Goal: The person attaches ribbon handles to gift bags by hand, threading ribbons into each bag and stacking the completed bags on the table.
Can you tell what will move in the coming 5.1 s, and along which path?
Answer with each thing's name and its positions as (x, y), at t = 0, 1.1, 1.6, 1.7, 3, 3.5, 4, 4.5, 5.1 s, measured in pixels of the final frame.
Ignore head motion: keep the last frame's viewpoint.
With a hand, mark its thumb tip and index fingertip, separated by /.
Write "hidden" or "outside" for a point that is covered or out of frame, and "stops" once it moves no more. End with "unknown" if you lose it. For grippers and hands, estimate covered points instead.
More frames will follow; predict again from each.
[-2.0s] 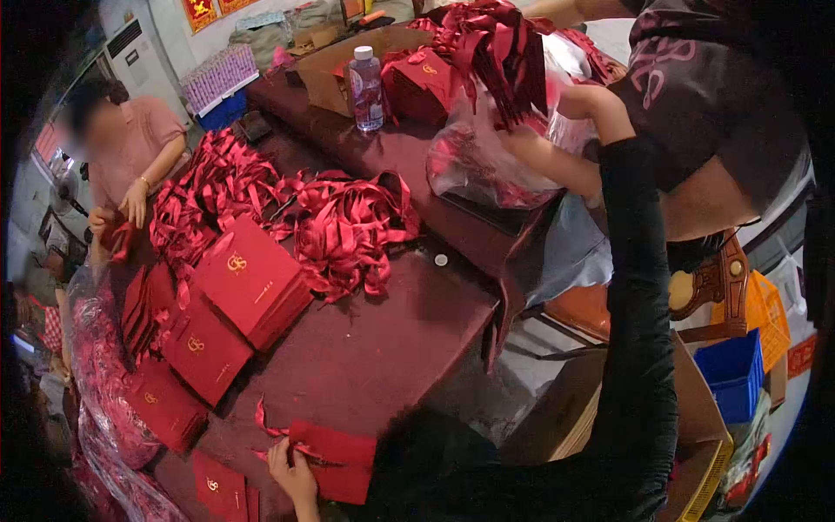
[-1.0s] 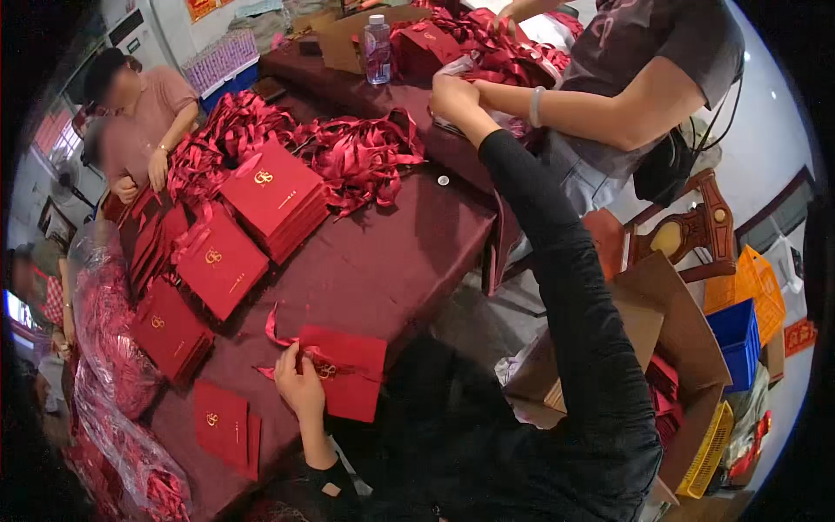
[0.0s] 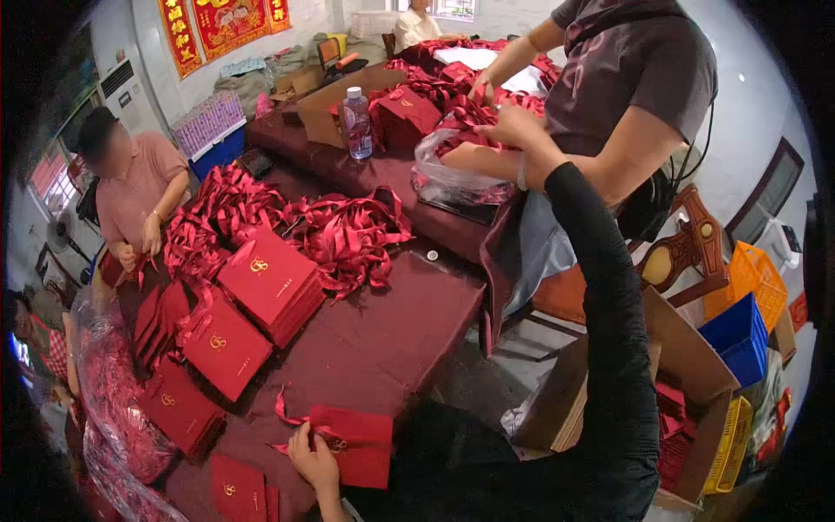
right hand: (475, 131)/(507, 108) (500, 95)/(525, 100) (499, 99)/(504, 84) (462, 109)/(460, 93) (514, 31)/(509, 20) (492, 68)/(503, 62) (306, 373)/(259, 425) (314, 448)/(294, 426) (325, 430)/(322, 423)

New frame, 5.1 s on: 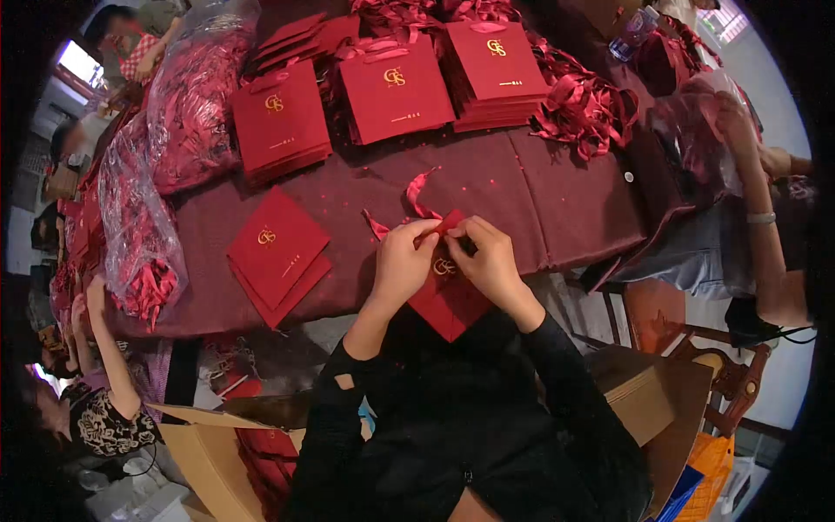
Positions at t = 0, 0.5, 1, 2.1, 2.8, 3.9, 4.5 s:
red satin ribbon: (441, 231) (444, 236) (435, 225) (421, 204) (426, 202) (516, 268) (510, 259)
left hand: (435, 235)/(435, 219) (429, 239)/(440, 228) (417, 221)/(421, 216) (396, 174)/(398, 171) (417, 279)/(399, 251) (412, 269)/(388, 251) (407, 265)/(389, 244)
right hand: (452, 243)/(457, 234) (454, 246)/(457, 240) (448, 253)/(455, 235) (447, 251)/(452, 243) (444, 244)/(451, 238) (557, 313)/(544, 320) (561, 261)/(541, 259)

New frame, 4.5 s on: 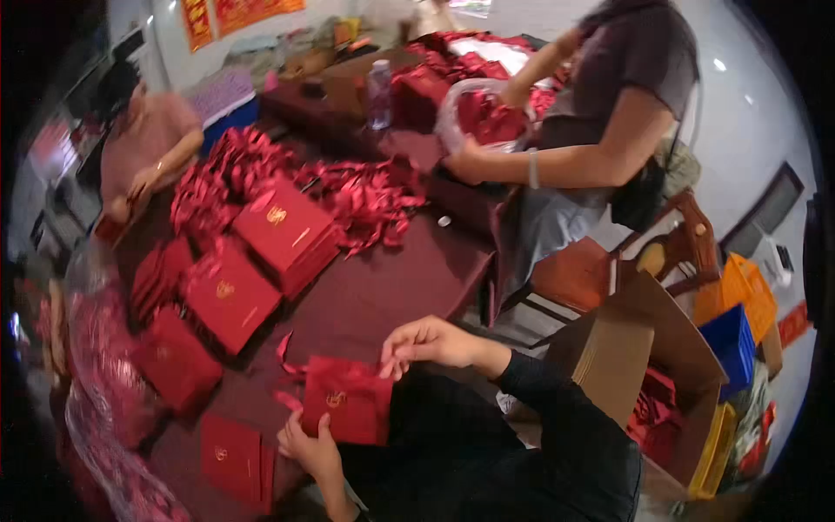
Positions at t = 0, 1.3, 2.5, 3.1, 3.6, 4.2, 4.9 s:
red satin ribbon: (359, 378) (322, 385) (324, 386) (329, 385) (349, 392) (313, 395) (307, 380)
left hand: (322, 418)/(299, 411) (317, 421)/(303, 413) (318, 425)/(307, 414) (312, 428)/(313, 412) (311, 425)/(307, 417) (238, 419)/(232, 407) (282, 368)/(281, 365)
right hand: (396, 352)/(382, 361) (327, 421)/(324, 411) (323, 419)/(330, 416) (332, 418)/(333, 415) (341, 366)/(328, 358) (345, 398)/(314, 398) (343, 397)/(318, 397)

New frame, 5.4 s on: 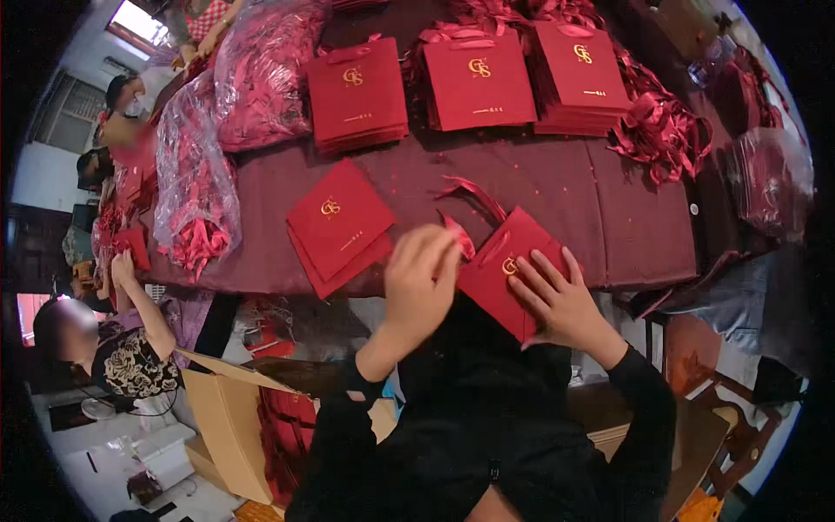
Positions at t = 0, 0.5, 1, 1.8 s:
red gift bag with gold logo: (519, 274) (351, 65) (350, 81) (355, 94)
red satin ribbon: (489, 241) (337, 6) (345, 49) (347, 64)
left hand: (455, 248)/(453, 234) (271, 107)/(265, 102) (340, 80)/(305, 71) (332, 96)/(306, 84)
right hand: (526, 334)/(514, 280) (393, 75)/(394, 83) (370, 78)/(387, 45) (373, 86)/(394, 51)

